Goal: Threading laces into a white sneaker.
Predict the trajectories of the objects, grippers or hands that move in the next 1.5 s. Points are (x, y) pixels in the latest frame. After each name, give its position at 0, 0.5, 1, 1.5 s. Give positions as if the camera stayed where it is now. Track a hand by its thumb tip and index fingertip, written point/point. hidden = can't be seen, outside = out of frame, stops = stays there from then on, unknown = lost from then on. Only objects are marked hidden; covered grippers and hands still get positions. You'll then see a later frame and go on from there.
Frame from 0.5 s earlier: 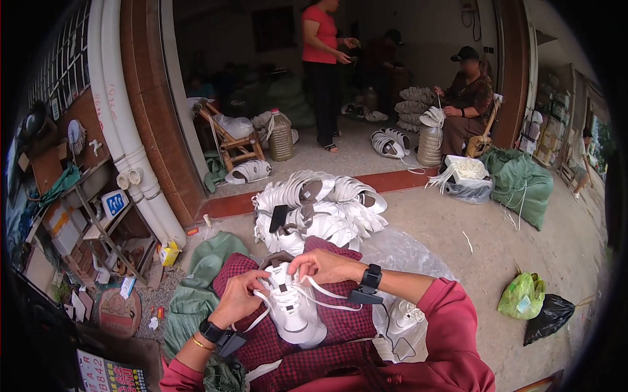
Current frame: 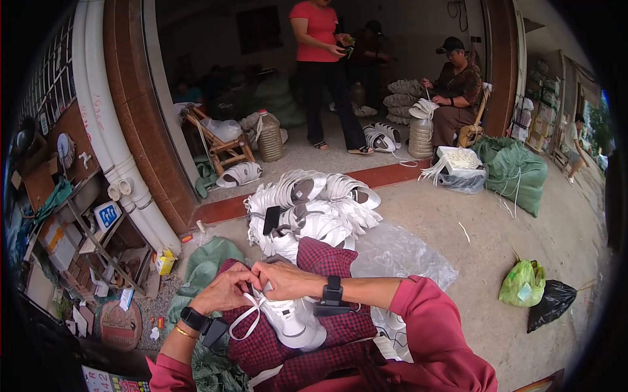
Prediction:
white sneaker: (292, 318) (295, 323) (287, 304) (285, 307)
flat white shoelace: (256, 304) (260, 310) (289, 277) (296, 281)
left hand: (258, 305)/(258, 289) (262, 306)/(257, 294) (251, 281)/(258, 278) (263, 312)/(262, 306)
right hand: (270, 288)/(258, 274) (269, 292)/(263, 281) (348, 222)/(346, 218) (372, 229)/(366, 228)

